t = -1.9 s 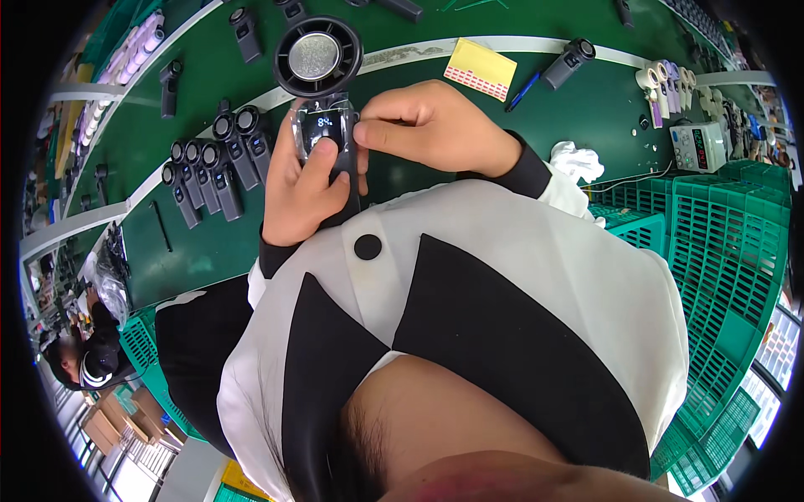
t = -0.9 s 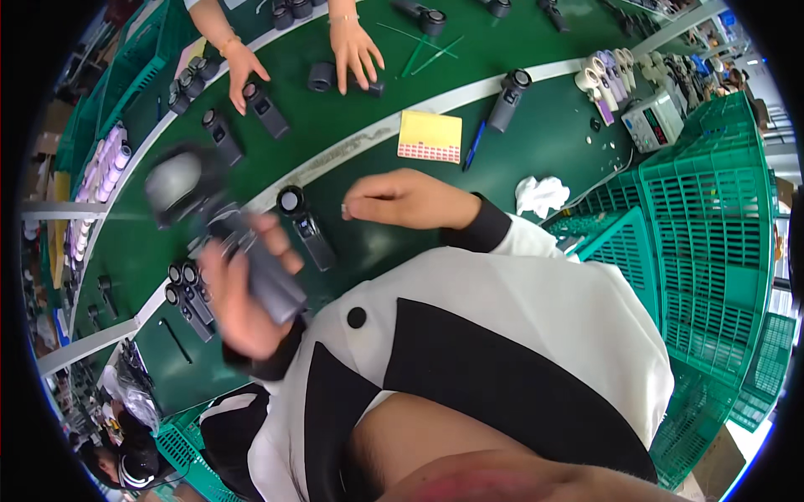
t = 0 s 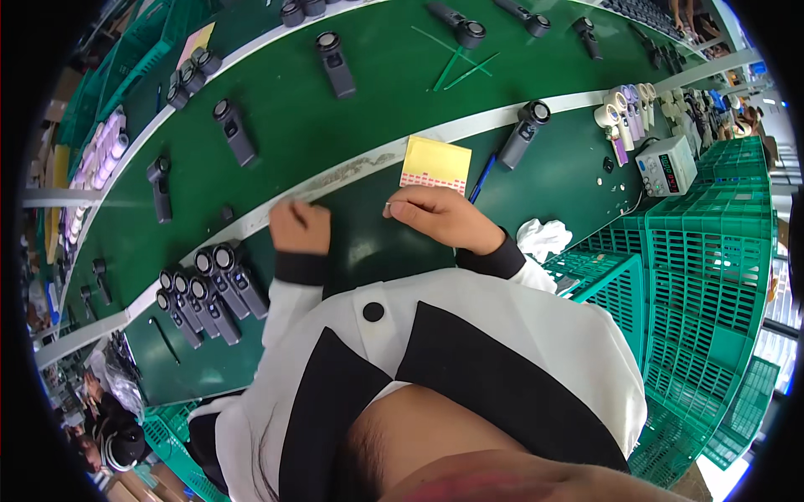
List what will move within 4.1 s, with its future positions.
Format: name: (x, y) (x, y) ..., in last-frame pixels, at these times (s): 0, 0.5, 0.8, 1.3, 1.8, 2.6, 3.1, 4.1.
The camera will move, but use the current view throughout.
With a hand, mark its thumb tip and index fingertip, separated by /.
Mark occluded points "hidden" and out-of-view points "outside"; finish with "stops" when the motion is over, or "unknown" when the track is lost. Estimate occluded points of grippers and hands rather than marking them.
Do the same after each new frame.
dark grey handheld fan: (309, 239) (328, 231) (330, 253) (257, 285) outside (290, 329) stops
white USB charging cable: (388, 206) (351, 176) (381, 293) (316, 225) (305, 289) (319, 363) (321, 375) (317, 366)
left hand: (312, 203)/(301, 206) (345, 261)/(316, 250) (359, 286)/(312, 267) (230, 325)/(257, 271) unknown
right hand: (397, 212)/(391, 215) (352, 190)/(338, 175) (351, 192)/(331, 208) (322, 259)/(305, 236) (310, 299)/(315, 286) (330, 374)/(349, 363) (334, 381)/(343, 369) (332, 376)/(350, 377)

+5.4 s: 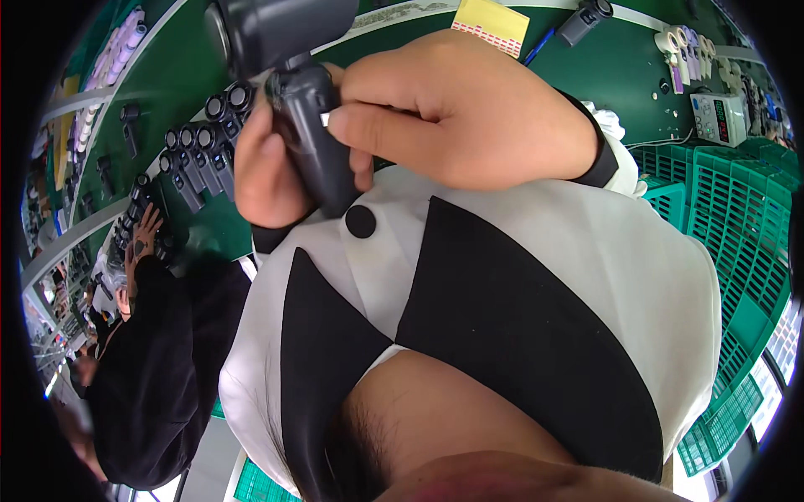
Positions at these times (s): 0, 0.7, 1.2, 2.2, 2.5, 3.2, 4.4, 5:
dark grey handheld fan: (305, 100) (302, 116) (307, 117) (306, 122) (317, 123) (308, 115) (308, 115) (282, 134)
white USB charging cable: (327, 119) (331, 121) (329, 119) (323, 124) (326, 125) (352, 110) (348, 107) (372, 110)
left hand: (261, 144)/(333, 79) (227, 138)/(339, 116) (238, 149)/(335, 121) (243, 141)/(335, 107) (242, 156)/(318, 106) (289, 153)/(290, 91) (304, 147)/(291, 80) (210, 126)/(343, 17)
right hand: (362, 126)/(383, 144) (358, 124)/(357, 163) (346, 122)/(357, 156) (353, 138)/(367, 147) (360, 146)/(385, 141) (373, 116)/(415, 106) (357, 111)/(397, 117) (383, 112)/(403, 147)

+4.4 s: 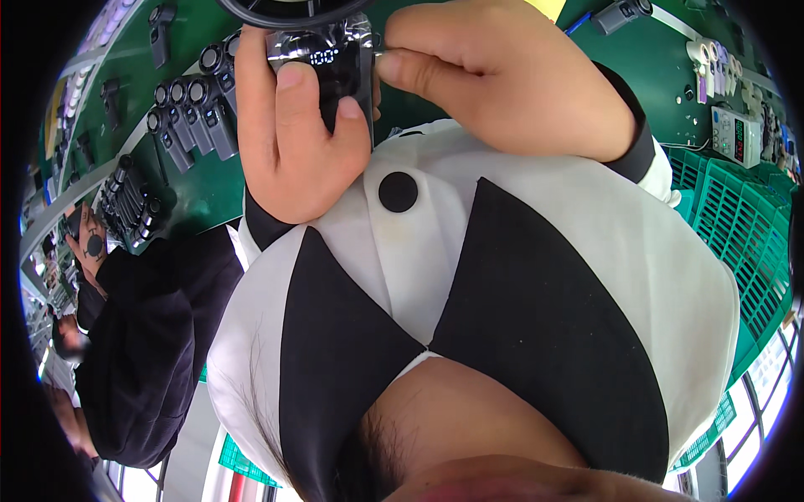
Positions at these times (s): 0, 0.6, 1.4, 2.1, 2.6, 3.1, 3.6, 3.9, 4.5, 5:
dark grey handheld fan: (324, 63) (294, 81) (290, 104) (330, 49) (272, 119) (272, 118) (238, 154) (232, 161) (227, 164) (233, 177)
dark grey handheld fan: (229, 57) (229, 57) (229, 57) (229, 57) (229, 57) (309, 70) (343, 50) (312, 131) (273, 167) (296, 182)
white USB charging cable: (379, 56) (414, 64) (392, 74) (432, 15) (348, 45) (357, 61) (402, 30) (400, 52) (332, 79) (333, 81)
left hand: (315, 101)/(307, 21) (196, 68)/outside (205, 55)/outside (307, 40)/(360, 31) (262, 135)/(288, 109) (250, 132)/(285, 89) (207, 181)/(266, 82) (200, 188)/(264, 79) (193, 161)/(263, 116) (196, 179)/(272, 174)
right hand: (392, 63)/(436, 76) (431, 68)/(444, 113) (411, 69)/(433, 122) (441, 23)/(443, 47) (342, 57)/(361, 44) (333, 83)/(367, 65) (383, 63)/(413, 39) (371, 92)/(392, 73) (326, 125)/(345, 34) (338, 113)/(364, 32)

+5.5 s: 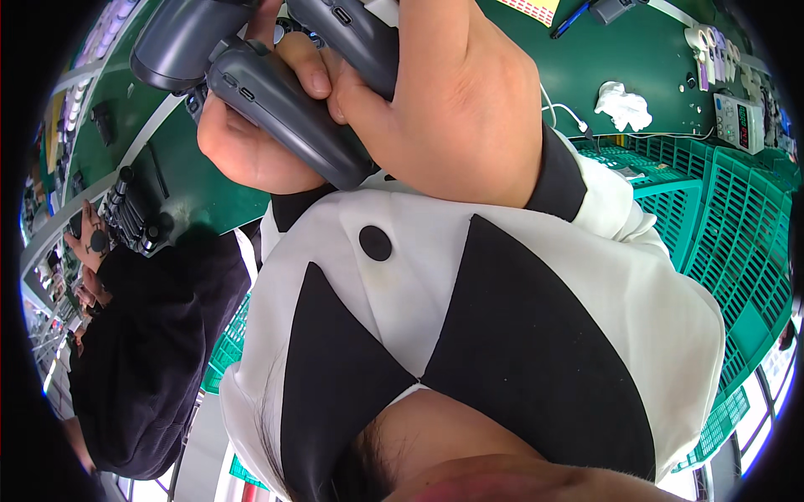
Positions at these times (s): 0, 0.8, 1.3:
dark grey handheld fan: (261, 94) (261, 85) outside
dark grey handheld fan: (354, 31) (363, 20) (384, 1)
white USB charging cable: (383, 9) (378, 28) (529, 12)
left hand: (231, 96)/(301, 94) (238, 80)/(290, 31) outside
right hand: (367, 36)/outside (356, 43)/(378, 38) (530, 15)/(527, 13)

